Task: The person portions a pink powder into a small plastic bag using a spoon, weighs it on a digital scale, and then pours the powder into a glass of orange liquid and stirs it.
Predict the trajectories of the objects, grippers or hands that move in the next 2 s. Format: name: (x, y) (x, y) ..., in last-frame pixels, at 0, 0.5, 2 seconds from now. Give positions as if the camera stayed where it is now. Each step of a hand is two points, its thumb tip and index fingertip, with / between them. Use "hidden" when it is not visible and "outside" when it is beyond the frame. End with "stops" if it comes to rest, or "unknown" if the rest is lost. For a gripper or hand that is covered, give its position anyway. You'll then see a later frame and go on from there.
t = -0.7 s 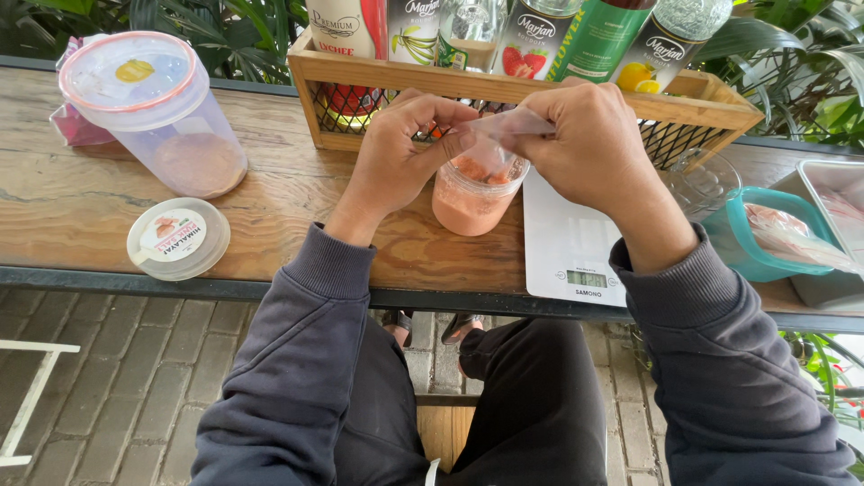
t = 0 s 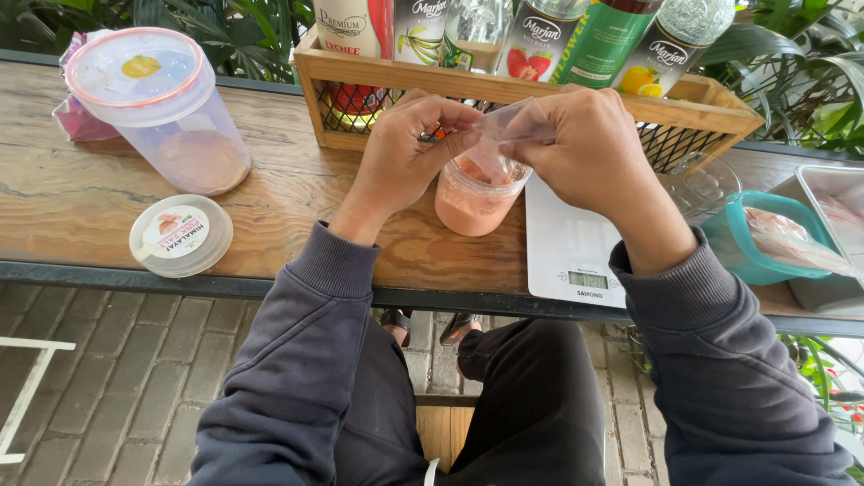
small clear plastic zip bag: (494, 140) (495, 142) (459, 159)
left hand: (478, 132)/(480, 120) (477, 133)/(478, 120) (431, 117)/(428, 114)
right hand: (506, 146)/(510, 140) (514, 145)/(512, 137) (487, 210)/(475, 214)

